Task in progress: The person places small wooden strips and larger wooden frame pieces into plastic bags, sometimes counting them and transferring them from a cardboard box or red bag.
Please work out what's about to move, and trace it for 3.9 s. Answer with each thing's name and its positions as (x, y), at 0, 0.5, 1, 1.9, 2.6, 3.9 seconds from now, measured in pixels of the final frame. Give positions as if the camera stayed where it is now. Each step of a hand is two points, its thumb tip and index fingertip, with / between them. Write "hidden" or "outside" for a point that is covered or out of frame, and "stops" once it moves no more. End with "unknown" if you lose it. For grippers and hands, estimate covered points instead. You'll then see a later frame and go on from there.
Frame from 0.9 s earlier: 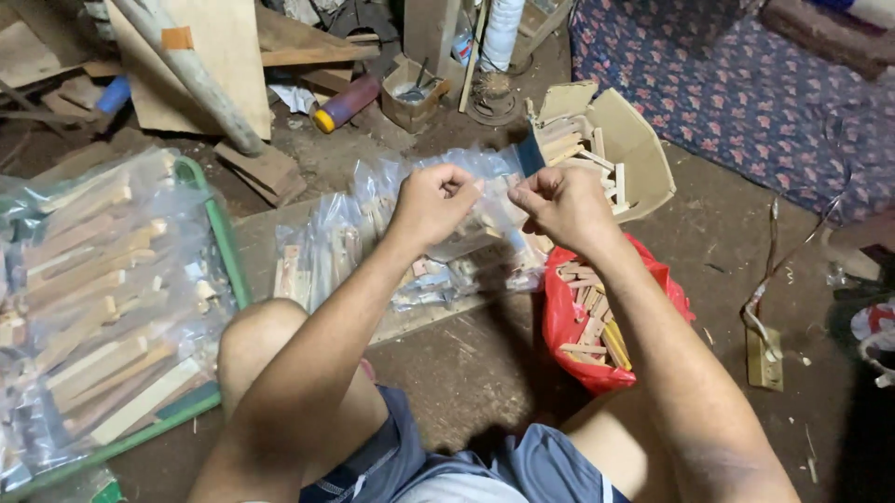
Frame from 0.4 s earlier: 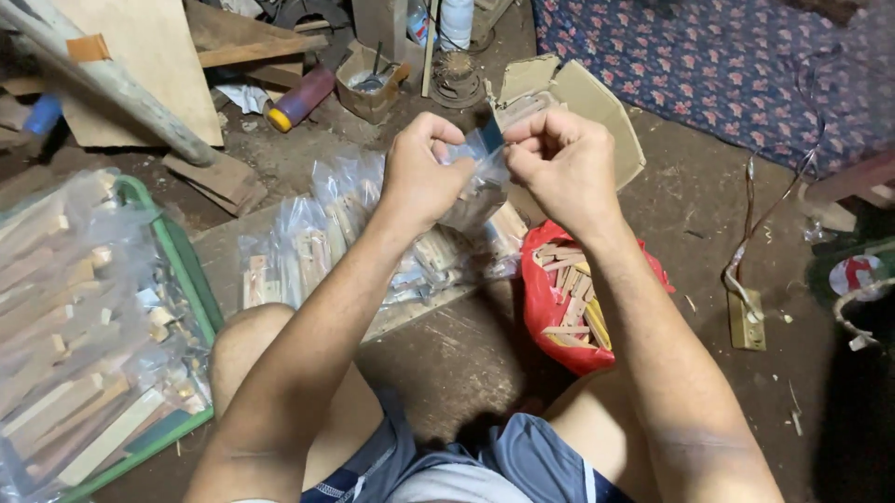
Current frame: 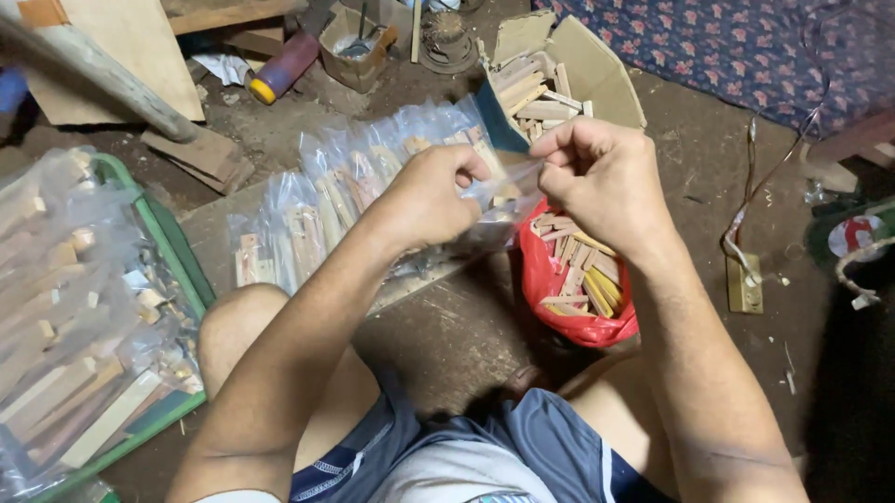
small clear plastic bag: (498, 204) (510, 259) (525, 256) (514, 258) stops
left hand: (475, 212)/(484, 184) (495, 249)/(492, 246) (514, 240)/(515, 242) (512, 232)/(515, 235) (508, 237)/(511, 236) (515, 234)/(519, 236)
right hand: (554, 177)/(537, 152) (545, 258)/(535, 238) (570, 263)/(587, 270) (554, 241)/(552, 230) (591, 288)/(595, 286) (539, 262)/(539, 249)

